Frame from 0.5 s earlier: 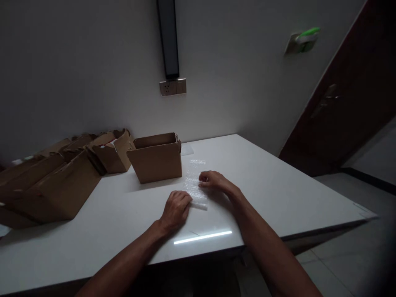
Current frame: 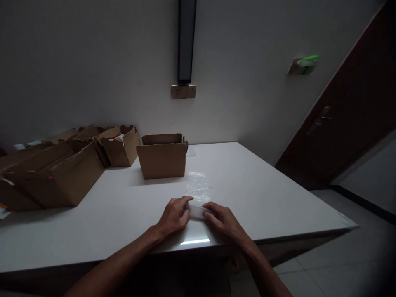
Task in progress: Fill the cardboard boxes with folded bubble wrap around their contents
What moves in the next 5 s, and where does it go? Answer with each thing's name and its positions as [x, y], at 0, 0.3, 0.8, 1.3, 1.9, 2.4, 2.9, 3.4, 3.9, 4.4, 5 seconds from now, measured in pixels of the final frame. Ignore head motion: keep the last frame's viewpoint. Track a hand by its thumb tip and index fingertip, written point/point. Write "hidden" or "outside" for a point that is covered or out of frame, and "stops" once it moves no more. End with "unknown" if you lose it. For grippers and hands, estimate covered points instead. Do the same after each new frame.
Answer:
cardboard box with white carton inside: [163, 157] [163, 157] [163, 157] [163, 157] [163, 157] [163, 157] [163, 157] [162, 179] [161, 197] [158, 198] [156, 195]
folded bubble wrap strip: [197, 198] [195, 206] [194, 210] [192, 214] [190, 212] [184, 219] [212, 203] [216, 203] [192, 162] [195, 176] [197, 178]
left hand: [186, 212]/[194, 200] [183, 213]/[187, 200] [179, 224]/[188, 214] [180, 231]/[188, 213] [176, 216]/[167, 200] [178, 221]/[171, 199] [153, 154]/[154, 140] [145, 176]/[150, 177] [131, 201]/[137, 199] [130, 201]/[138, 201] [132, 201]/[140, 201]
right hand: [204, 213]/[200, 211] [209, 213]/[207, 204] [204, 220]/[197, 217] [202, 228]/[194, 218] [199, 220]/[191, 211] [188, 226]/[181, 215] [214, 203]/[209, 201] [218, 201]/[212, 198] [192, 164]/[190, 157] [191, 179]/[197, 169] [187, 172]/[187, 170]

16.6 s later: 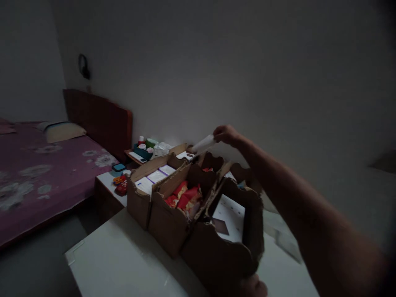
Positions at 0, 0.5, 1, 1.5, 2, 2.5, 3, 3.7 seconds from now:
cardboard box with white carton inside: [226, 237] [226, 237] [226, 237] [252, 262] outside outside outside outside
long bubble wrap sheet: [203, 144] [299, 243] [329, 258] [329, 258] [329, 258] hidden hidden hidden
right hand: [209, 131]/[210, 130] [329, 254]/[316, 243] [290, 265]/[280, 257] outside unknown

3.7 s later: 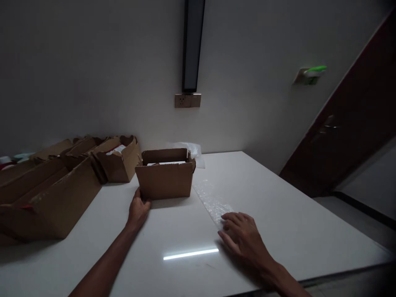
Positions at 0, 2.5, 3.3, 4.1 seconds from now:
cardboard box with white carton inside: [166, 175] [166, 175] [166, 175] [165, 190]
rolled bubble wrap: hidden [157, 148] [228, 180] [228, 180]
long bubble wrap sheet: [213, 204] hidden [206, 193] [193, 155]
left hand: [149, 198]/[144, 185] [126, 235]/[121, 215] [135, 215]/[134, 203] [151, 210]/[144, 204]
right hand: [225, 228]/[224, 228] [159, 150]/[160, 146] [211, 191]/[212, 195] [195, 204]/[190, 191]

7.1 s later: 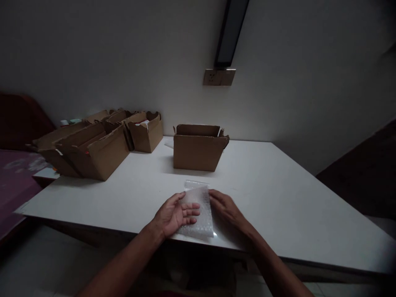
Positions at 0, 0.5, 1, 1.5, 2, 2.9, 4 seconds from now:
cardboard box with white carton inside: [198, 148] [198, 148] [198, 148] [198, 148] [198, 148] [198, 148] [198, 187]
rolled bubble wrap: [197, 211] [197, 207] [194, 218] [195, 220] [190, 207] [230, 208] hidden
left hand: [185, 195]/[193, 201] [182, 202]/[177, 190] [179, 224]/[185, 216] [180, 229]/[188, 219] [179, 219]/[178, 208] [189, 169]/[192, 156] [158, 199]/[169, 193]
right hand: [215, 194]/[207, 194] [204, 234]/[195, 221] [211, 231]/[207, 219] [204, 228]/[197, 224] [200, 217]/[194, 211] [229, 209]/[224, 207] unknown

